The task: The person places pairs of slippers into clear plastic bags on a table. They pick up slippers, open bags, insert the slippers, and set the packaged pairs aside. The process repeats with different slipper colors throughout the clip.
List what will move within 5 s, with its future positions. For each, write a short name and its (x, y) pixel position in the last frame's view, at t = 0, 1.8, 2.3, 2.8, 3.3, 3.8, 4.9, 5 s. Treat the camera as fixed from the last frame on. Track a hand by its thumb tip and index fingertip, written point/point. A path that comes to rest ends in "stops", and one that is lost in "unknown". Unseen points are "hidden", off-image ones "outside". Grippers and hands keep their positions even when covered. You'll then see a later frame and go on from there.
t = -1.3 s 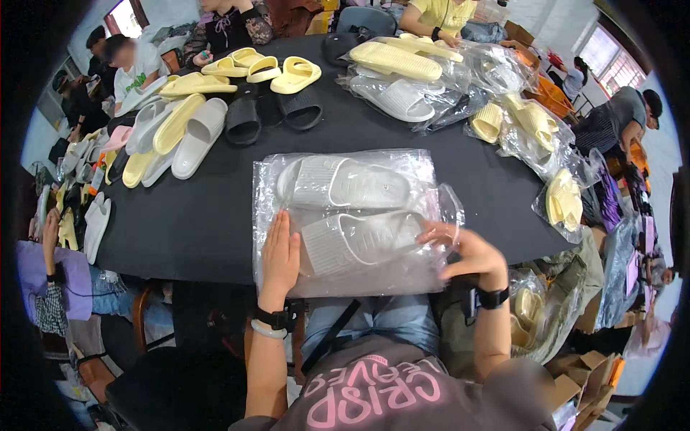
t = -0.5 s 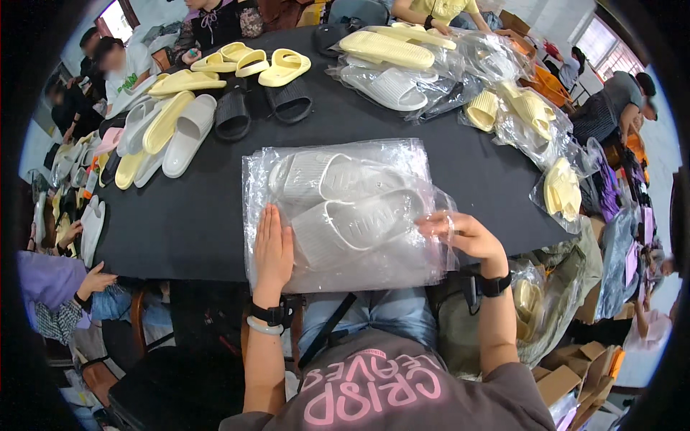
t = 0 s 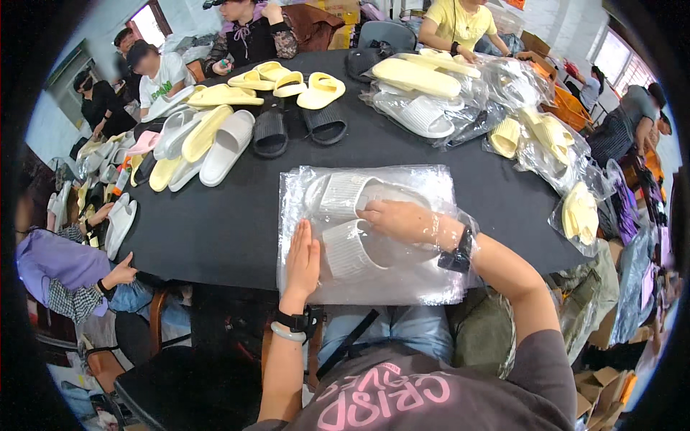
pair of light grey slippers: (364, 224) (299, 105) (313, 82) stops
left hand: (315, 241)/(305, 222) (350, 256)/(327, 228) (353, 258)/(327, 229) (337, 266)/(315, 234) (318, 259)/(301, 233) (325, 262)/(306, 233) (329, 269)/(308, 237) (329, 268)/(307, 236)
right hand: (376, 229)/(363, 215) (299, 89)/(309, 85) (348, 204)/(330, 178) (445, 276)/(462, 241) (438, 308)/(450, 276) (422, 254)/(426, 224) (460, 281)/(466, 252) (443, 261)/(454, 228)

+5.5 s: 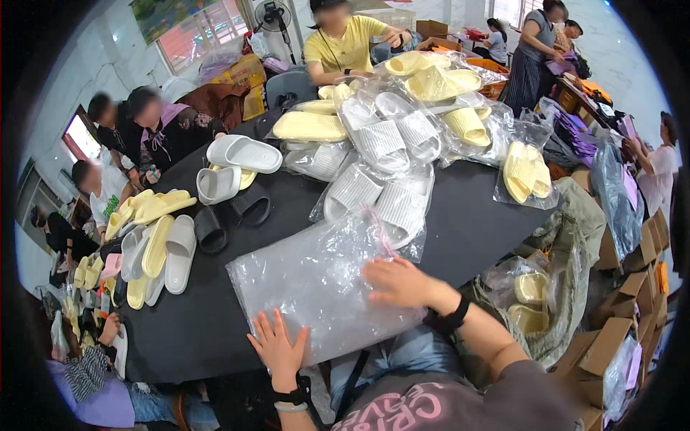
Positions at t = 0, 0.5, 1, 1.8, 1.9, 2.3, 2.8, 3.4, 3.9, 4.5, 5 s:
pair of light grey ribbed slippers: (379, 203) (387, 202) (485, 197) (312, 290) (315, 292) (318, 284) (317, 290) (310, 290) (342, 275) (434, 232) (312, 297)
clear plastic bag: (376, 207) (385, 206) (485, 199) (323, 293) (323, 295) (324, 287) (331, 292) (330, 286) (338, 283) (326, 288) (326, 288)
right hand: (372, 293)/(365, 264) (413, 195)/(421, 185) (510, 176)/(506, 178) (371, 310)/(366, 283) (400, 277)/(403, 248) (392, 241)/(384, 244) (445, 258)/(436, 270) (319, 304)/(309, 298) (374, 276)/(363, 276) (475, 254)/(471, 253) (327, 305)/(315, 290)

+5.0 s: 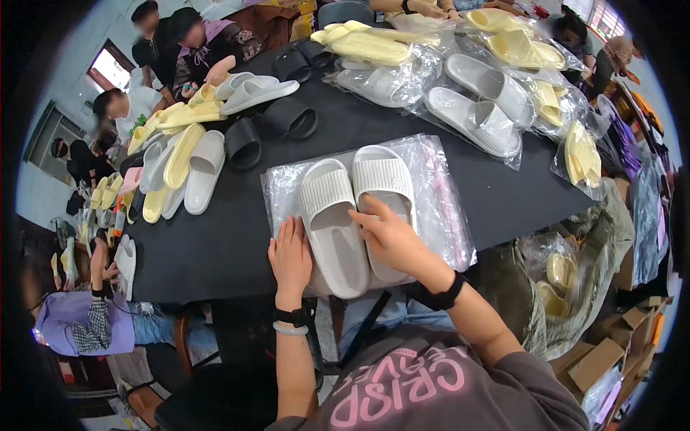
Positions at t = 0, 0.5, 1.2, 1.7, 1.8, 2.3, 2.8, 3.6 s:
pair of light grey ribbed slippers: (359, 218) (363, 216) (221, 260) (173, 258) stops
bagged pair of light grey slippers: (483, 107) (483, 107) (483, 107) (483, 107) (483, 107) (483, 107) (483, 107) (493, 167)
left hand: (303, 240)/(297, 221) (363, 233)/(359, 210) (216, 267)/(212, 262) (171, 258)/(164, 252) (175, 259)/(162, 255) (308, 255)/(287, 231) (341, 255)/(330, 228) (361, 257)/(341, 224)
right hand: (367, 231)/(358, 212) (432, 222)/(432, 200) (431, 224)/(432, 202) (429, 223)/(431, 201) (425, 224)/(426, 202) (423, 235)/(430, 204) (477, 144)/(473, 125) (490, 82)/(468, 92)

